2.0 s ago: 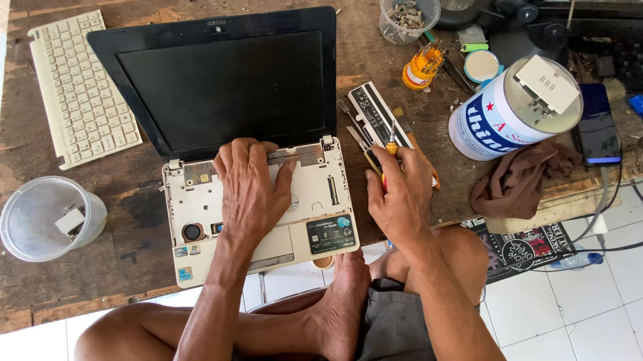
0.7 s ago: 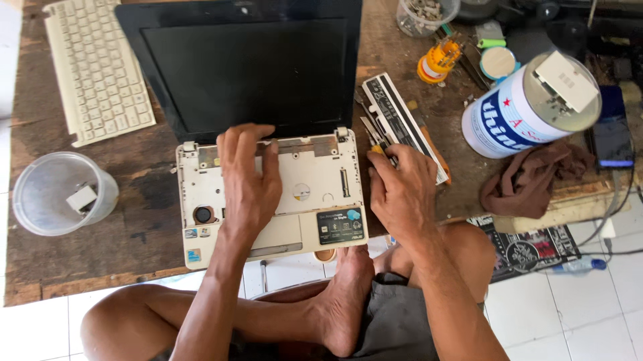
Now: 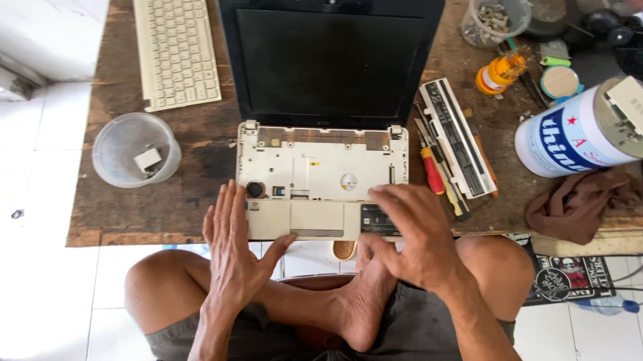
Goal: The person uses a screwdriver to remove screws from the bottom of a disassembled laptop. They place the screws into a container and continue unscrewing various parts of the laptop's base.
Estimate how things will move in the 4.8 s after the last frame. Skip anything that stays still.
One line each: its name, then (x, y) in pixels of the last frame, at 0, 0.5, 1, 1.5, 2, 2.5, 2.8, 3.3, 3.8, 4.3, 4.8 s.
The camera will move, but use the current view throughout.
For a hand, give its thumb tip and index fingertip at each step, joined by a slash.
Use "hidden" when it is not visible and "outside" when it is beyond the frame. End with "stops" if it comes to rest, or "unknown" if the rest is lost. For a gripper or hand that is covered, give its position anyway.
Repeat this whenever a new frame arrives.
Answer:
red and yellow screwdriver: (430, 166) (430, 166) (432, 161) (388, 188) (329, 191) (317, 197) (309, 200) (319, 192) (326, 187) (321, 191) (310, 195)
left hand: (289, 237)/(240, 189) (284, 239)/(236, 194) (315, 198)/(312, 169) (301, 192)/(305, 173) (312, 219)/(298, 195) (305, 232)/(300, 217) (305, 234)/(300, 218) (305, 235)/(299, 218) (305, 235)/(300, 218) (306, 234)/(299, 217) (318, 226)/(307, 195)
right hand: (359, 236)/(371, 193) (347, 240)/(353, 205) (429, 177)/(434, 159) (398, 182)/(400, 161) (337, 191)/(329, 179) (302, 196)/(331, 194) (317, 202)/(303, 196) (299, 204)/(309, 174) (322, 192)/(314, 170) (325, 196)/(308, 177) (310, 201)/(309, 193)

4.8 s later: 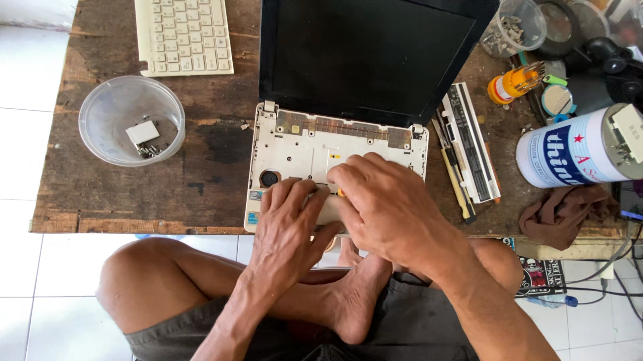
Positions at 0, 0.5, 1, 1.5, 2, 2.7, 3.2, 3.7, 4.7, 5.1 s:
red and yellow screwdriver: (341, 193) (343, 191) (346, 190) (355, 187) (364, 186) (357, 191) (350, 186) (345, 187) (371, 182) (363, 186)
left hand: (333, 223)/(326, 191) (332, 213)/(323, 194) (330, 210)/(323, 197) (318, 177)/(321, 142) (319, 174)/(321, 145) (319, 173)/(321, 145) (318, 173)/(320, 145) (321, 173)/(320, 145) (312, 170)/(316, 143) (308, 170)/(316, 143)
right hand: (337, 198)/(340, 190) (337, 192)/(331, 186) (337, 193)/(333, 173) (339, 185)/(337, 171) (348, 194)/(352, 172) (346, 196)/(347, 180) (356, 195)/(339, 182) (345, 190)/(331, 179) (356, 188)/(359, 168) (349, 191)/(353, 170)

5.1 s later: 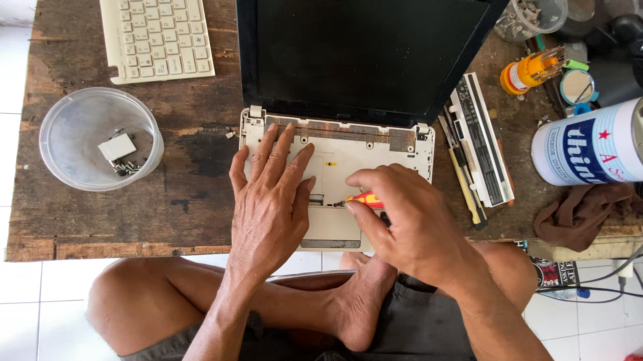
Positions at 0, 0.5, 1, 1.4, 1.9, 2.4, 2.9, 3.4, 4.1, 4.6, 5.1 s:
red and yellow screwdriver: (366, 201) (358, 197) (369, 192) (355, 207) (346, 201) (357, 203) stops
left hand: (305, 181)/(312, 151) (304, 181)/(310, 151) (326, 200)/(327, 191) (322, 199)/(319, 196) (318, 194)/(319, 188) stops
right hand: (350, 205)/(353, 182) (348, 211)/(344, 185) (358, 192)/(363, 181) (345, 219)/(344, 202) (347, 212)/(344, 195) (517, 94)/(567, 82) (512, 76)/(563, 43) (505, 73)/(567, 39) (514, 76)/(572, 38) (513, 78)/(572, 43) (511, 72)/(571, 47)

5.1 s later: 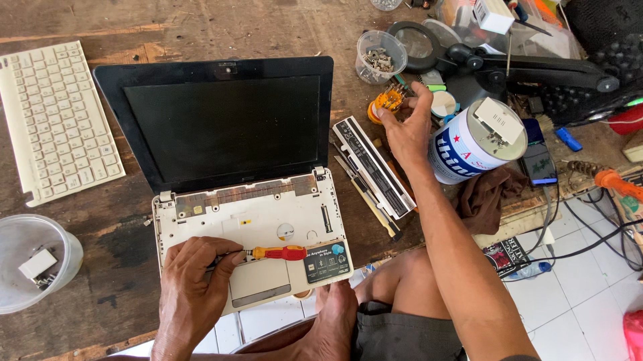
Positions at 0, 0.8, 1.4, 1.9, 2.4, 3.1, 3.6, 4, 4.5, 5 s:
red and yellow screwdriver: (277, 253) (273, 255) (286, 246) (276, 252) (268, 251) (253, 249) (250, 257) (254, 263) (257, 252) (224, 261)
left hand: (238, 254)/(239, 251) (236, 255)/(234, 258) (223, 253)/(220, 250) (210, 280)/(151, 247) (208, 281)/(152, 246) (207, 281)/(150, 245) (209, 282)/(148, 246) (182, 257)/(135, 223) (161, 260)/(132, 226) (160, 260)/(141, 221)
right hand: (379, 111)/(413, 84) (383, 116)/(413, 90) (287, 259)/(282, 243) (270, 262)/(272, 242) (262, 260)/(261, 244) (244, 263)/(257, 249) (235, 257)/(233, 249) (251, 262)/(249, 269) (249, 260)/(245, 250) (212, 270)/(215, 256)

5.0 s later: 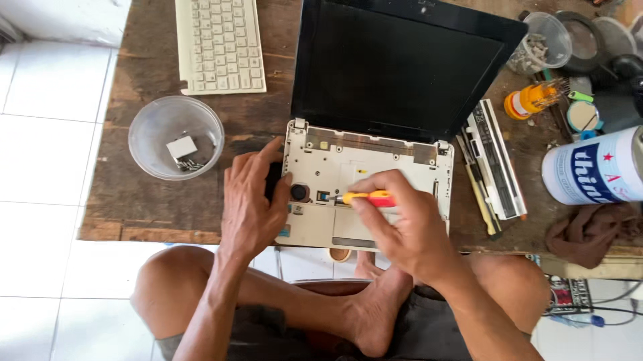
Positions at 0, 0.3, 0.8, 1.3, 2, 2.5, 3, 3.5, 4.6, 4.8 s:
red and yellow screwdriver: (366, 200) (343, 201) (314, 202) (313, 206) (322, 197) (323, 196) (331, 193) (327, 198) (333, 197) (333, 197)
left hand: (286, 180)/(281, 139) (288, 177)/(282, 140) (287, 178)/(281, 141) (287, 181)/(281, 145) (322, 222)/(302, 202) (323, 221)/(302, 200) (325, 223)/(303, 201) (325, 222)/(301, 201) stops
right hand: (355, 204)/(355, 193) (329, 208)/(333, 198) (303, 209)/(319, 207) (312, 212)/(310, 205) (317, 204)/(309, 187) (314, 211)/(307, 178) (320, 195)/(309, 175) (320, 201)/(309, 182) (331, 197)/(317, 180) (330, 200)/(316, 183)

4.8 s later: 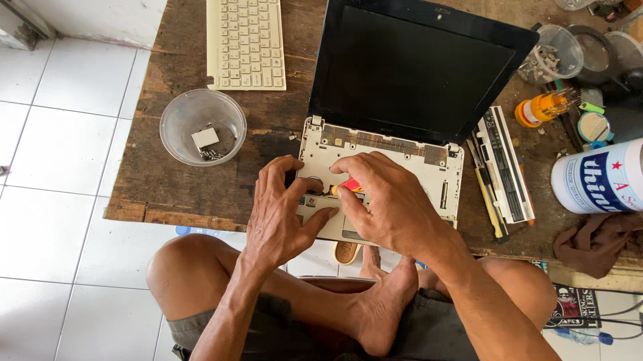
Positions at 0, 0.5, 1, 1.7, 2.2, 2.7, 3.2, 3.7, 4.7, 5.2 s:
red and yellow screwdriver: (347, 187) (349, 185) (371, 171) (427, 188) outside (608, 224) (487, 198) (493, 195) (493, 169) (430, 169)
open white laptop with black screen: (385, 133) (385, 133) (385, 133) (385, 133) (385, 133) (385, 133) (386, 133) (387, 129) (394, 79) (393, 83)
left hand: (333, 210)/(318, 192) (334, 208)/(320, 191) (317, 188)/(316, 187) (400, 197)/(396, 205) (343, 220)/(317, 180) (346, 230)/(303, 177) (311, 167)/(301, 142) (307, 135)/(305, 138) (334, 95)/(339, 111) (331, 107)/(334, 120)
right hand: (343, 190)/(332, 173) (344, 187)/(333, 168) (371, 176)/(375, 168) (415, 202)/(412, 197) outside (581, 207)/(620, 193) (475, 198)/(480, 180) (477, 198)/(487, 181) (481, 168)/(487, 146) (422, 171)/(429, 157)

